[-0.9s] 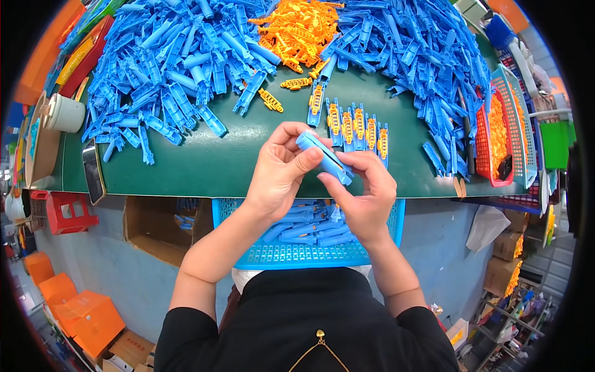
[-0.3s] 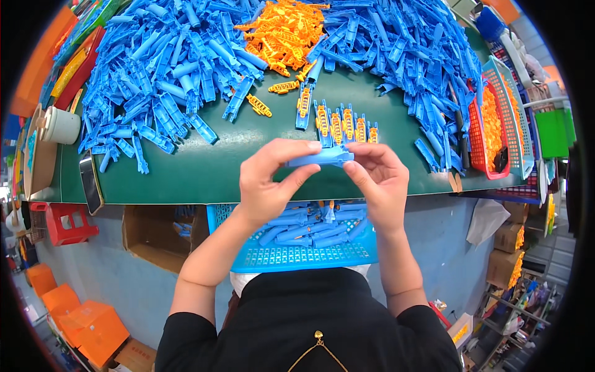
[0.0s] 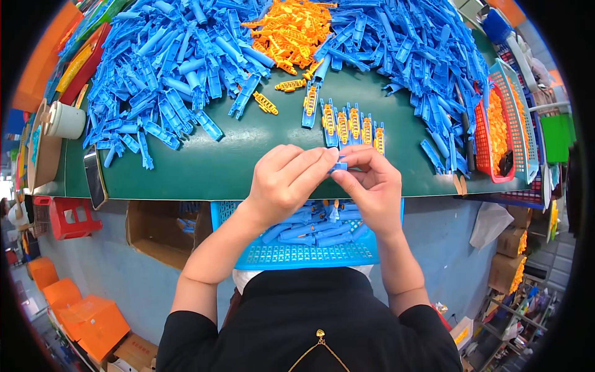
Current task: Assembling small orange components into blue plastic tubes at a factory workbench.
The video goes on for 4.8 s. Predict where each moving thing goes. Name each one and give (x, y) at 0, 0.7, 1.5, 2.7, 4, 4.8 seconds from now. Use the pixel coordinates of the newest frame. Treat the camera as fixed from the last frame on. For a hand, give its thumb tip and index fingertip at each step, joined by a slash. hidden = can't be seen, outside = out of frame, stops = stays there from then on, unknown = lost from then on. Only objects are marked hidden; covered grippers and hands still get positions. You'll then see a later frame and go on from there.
blue half-shell with orange insert: (311, 103) (311, 103) (300, 111) (322, 151) (320, 154) (332, 161)
blue half-shell cover: (432, 156) (432, 156) (434, 154) (341, 137) (321, 150) (339, 157)
left hand: (320, 170)/(331, 152) (321, 156)/(334, 180) (300, 120)/(305, 108) (316, 135)/(323, 119) (318, 164)/(313, 138) (319, 171)/(329, 147)
right hand: (335, 174)/(341, 161) (338, 162)/(342, 153) (429, 160)/(434, 154) (343, 158)/(345, 133) (333, 168)/(342, 149) (334, 166)/(340, 152)

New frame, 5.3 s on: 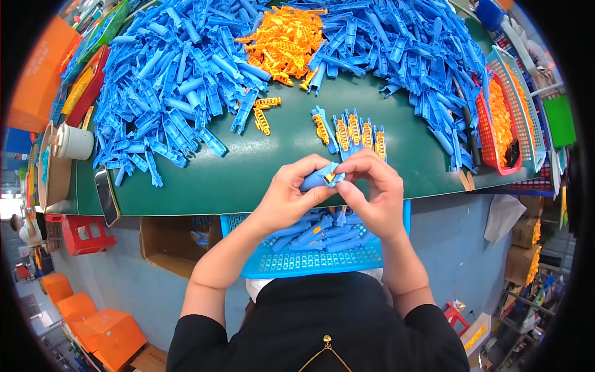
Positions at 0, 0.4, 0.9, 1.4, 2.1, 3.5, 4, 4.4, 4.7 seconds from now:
blue half-shell with orange insert: (322, 179) (325, 185) (335, 173) (334, 180) (337, 184) hidden hidden hidden hidden
blue half-shell cover: (320, 176) (324, 181) (336, 170) (335, 178) (338, 180) hidden hidden hidden hidden
blue half-shell with orange insert: (342, 135) (342, 135) (342, 135) (342, 135) (342, 135) (325, 169) (322, 168) (321, 162) (335, 166)
blue half-shell cover: (443, 140) (443, 140) (443, 140) (443, 140) (443, 140) (414, 133) (408, 138) (394, 148) (385, 160)
left hand: (338, 190)/(335, 176) (337, 193)/(339, 179) (324, 181)/(322, 159) (330, 187)/(326, 167) (325, 180)/(327, 171) (332, 162)/(346, 153) (318, 144)/(342, 148) (310, 140)/(329, 134) (324, 153)/(328, 138)
right hand: (338, 186)/(340, 173) (343, 188)/(345, 175) (341, 186)/(344, 160) (349, 170)/(340, 158) (334, 200)/(341, 180) (410, 140)/(418, 122) (414, 145)/(419, 132) (396, 167)/(400, 152) (381, 176)/(387, 149)

